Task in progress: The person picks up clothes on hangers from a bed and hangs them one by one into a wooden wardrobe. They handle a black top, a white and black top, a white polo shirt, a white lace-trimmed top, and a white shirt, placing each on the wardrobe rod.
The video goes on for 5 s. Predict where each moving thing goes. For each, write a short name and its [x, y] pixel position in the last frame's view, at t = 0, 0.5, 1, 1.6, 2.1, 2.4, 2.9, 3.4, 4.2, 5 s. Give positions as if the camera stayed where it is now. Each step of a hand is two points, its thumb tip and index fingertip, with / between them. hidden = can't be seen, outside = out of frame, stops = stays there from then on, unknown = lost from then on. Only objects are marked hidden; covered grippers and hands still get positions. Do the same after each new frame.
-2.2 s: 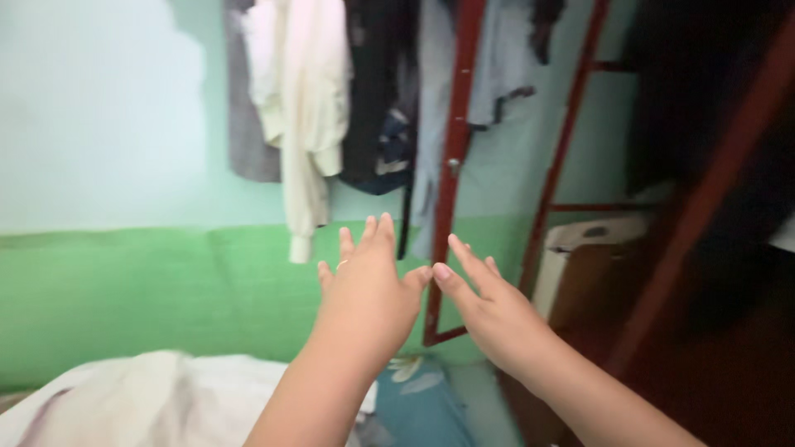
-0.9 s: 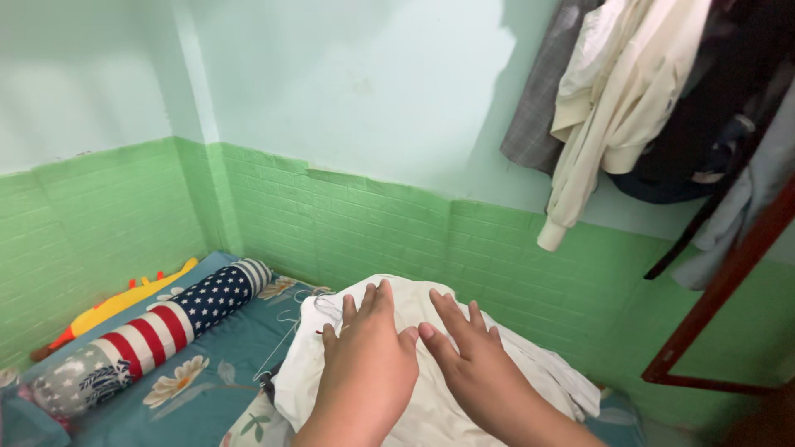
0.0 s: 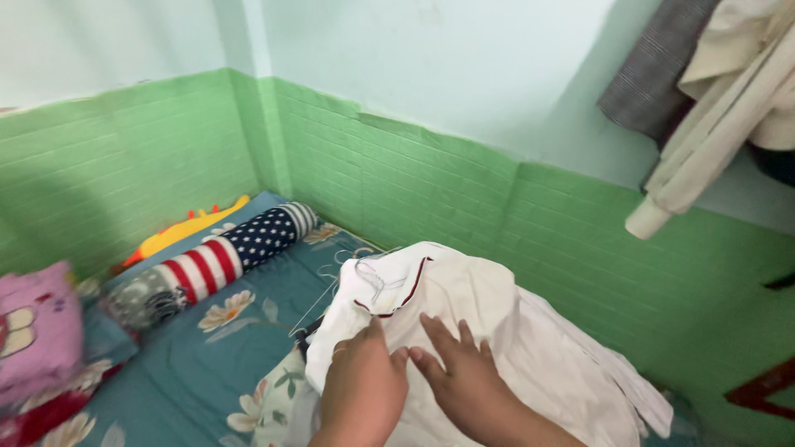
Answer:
white polo shirt with red trim on a hanger: [497, 354] [497, 354] [497, 354] [474, 365] [478, 362] [447, 379] [502, 355] [563, 345] [518, 362] [524, 370]
left hand: [402, 355]/[373, 320] [361, 334]/[348, 331] [357, 335]/[347, 331] [367, 332]/[361, 325] [383, 331]/[381, 319] [403, 307]/[404, 305] [444, 267]/[444, 270] [490, 292]/[481, 254] [459, 264]/[464, 256] [501, 283]/[497, 282]
right hand: [415, 356]/[426, 320] [379, 328]/[391, 304] [371, 345]/[381, 320] [378, 348]/[390, 329] [388, 360]/[399, 341] [431, 335]/[441, 325] [586, 265]/[618, 248] [633, 271]/[632, 273] [609, 284]/[610, 284] [623, 280]/[616, 284]

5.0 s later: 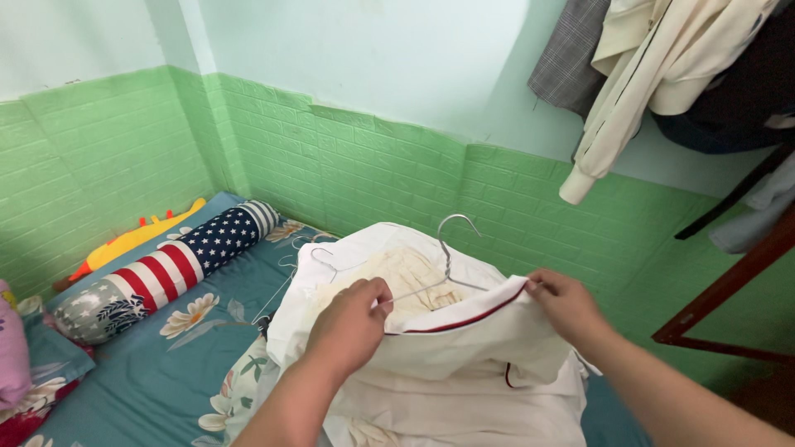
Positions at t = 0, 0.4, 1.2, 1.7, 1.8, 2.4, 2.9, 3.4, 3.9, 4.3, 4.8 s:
white polo shirt with red trim on a hanger: [460, 379] [453, 376] [450, 359] [444, 363] [445, 362] [437, 360] [428, 364] [431, 365] [428, 369] [465, 357] [494, 347]
left hand: [389, 304]/[387, 303] [405, 298]/[402, 293] [406, 287]/[404, 276] [368, 280]/[383, 263] [369, 294]/[390, 263] [371, 289]/[373, 273] [366, 289]/[356, 301] [343, 286]/[331, 273] [382, 314]/[370, 289] [388, 284]/[392, 271] [470, 280]/[478, 263]
right hand: [527, 282]/[524, 286] [516, 253]/[509, 261] [515, 260]/[503, 258] [508, 266]/[494, 263] [512, 268]/[498, 265] [511, 279]/[493, 271] [499, 274]/[487, 274] [502, 281]/[490, 279] [512, 269]/[508, 279] [582, 254]/[584, 248] [555, 273]/[539, 297]

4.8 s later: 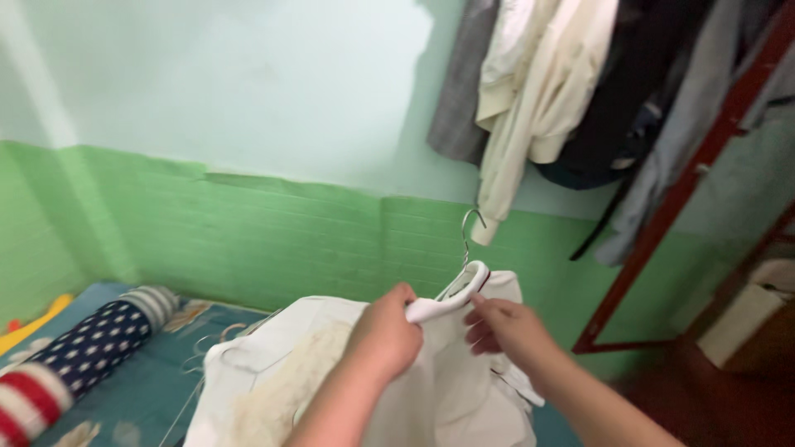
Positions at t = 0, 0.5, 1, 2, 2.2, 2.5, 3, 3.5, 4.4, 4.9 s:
white polo shirt with red trim on a hanger: [441, 385] [511, 378] [753, 318] outside outside outside outside outside outside outside
left hand: [408, 322]/[413, 304] [544, 298]/[532, 283] outside/[782, 235] outside outside outside outside outside outside outside
right hand: [482, 300]/[473, 326] [548, 274]/[543, 295] outside outside outside outside outside outside outside outside

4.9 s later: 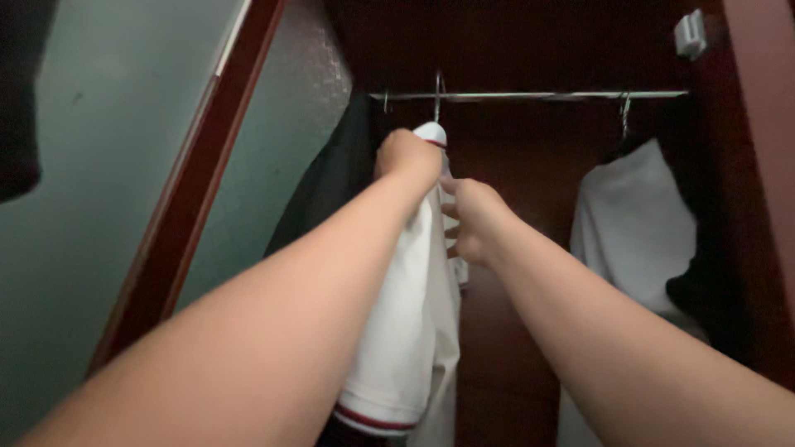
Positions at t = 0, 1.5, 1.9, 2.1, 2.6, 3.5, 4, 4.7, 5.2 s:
white polo shirt with red trim on a hanger: [416, 310] [412, 288] [410, 288] [419, 289] [459, 287] outside stops
left hand: [431, 149]/[416, 148] [425, 99]/[415, 98] [417, 99]/[404, 96] [413, 114]/[400, 108] [417, 129]/[386, 113] [418, 224]/[389, 225] outside/[419, 420] unknown
right hand: [442, 175]/[442, 184] [415, 150]/[418, 144] [422, 166]/[422, 169] [426, 175]/[431, 184] [448, 163]/[456, 172] [473, 267]/[468, 253] outside/[549, 433] unknown

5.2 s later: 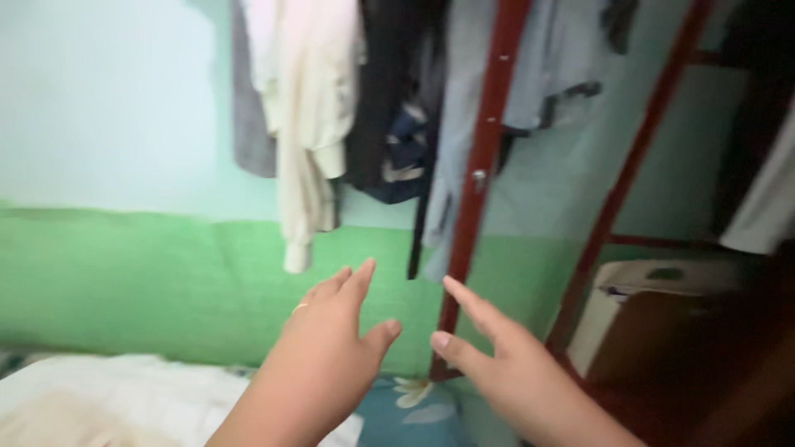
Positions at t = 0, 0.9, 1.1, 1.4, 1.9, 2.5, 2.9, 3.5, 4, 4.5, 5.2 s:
cream lace-trimmed top on a hanger: [68, 425] [68, 425] [68, 425] [68, 425] [68, 425] [68, 425] [68, 425] outside outside outside outside
left hand: [393, 324]/[367, 256] outside outside outside outside outside outside outside outside outside outside
right hand: [435, 337]/[444, 277] outside outside outside outside outside outside outside outside outside unknown

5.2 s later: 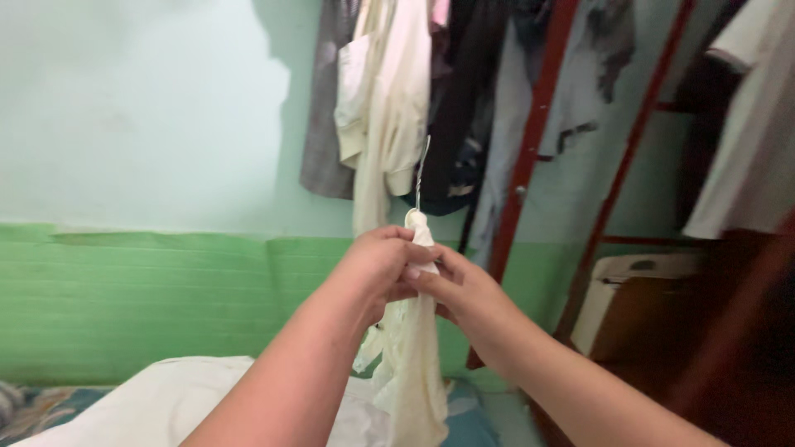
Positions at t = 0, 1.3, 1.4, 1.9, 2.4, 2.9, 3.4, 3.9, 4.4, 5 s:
cream lace-trimmed top on a hanger: [410, 354] [614, 209] [618, 198] [658, 165] [691, 144] [725, 137] [756, 129] outside outside outside
left hand: [428, 252]/[426, 242] [681, 96]/[687, 95] [690, 84]/[696, 84] [713, 56]/[721, 55] [733, 41]/[743, 38] [753, 30]/[765, 27] outside outside outside outside
right hand: [410, 269]/[400, 257] [656, 99]/[652, 94] [662, 89]/[661, 83] [681, 60]/[690, 52] [705, 51]/[720, 32] [731, 42]/[740, 24] [769, 17]/[774, 5] outside outside outside

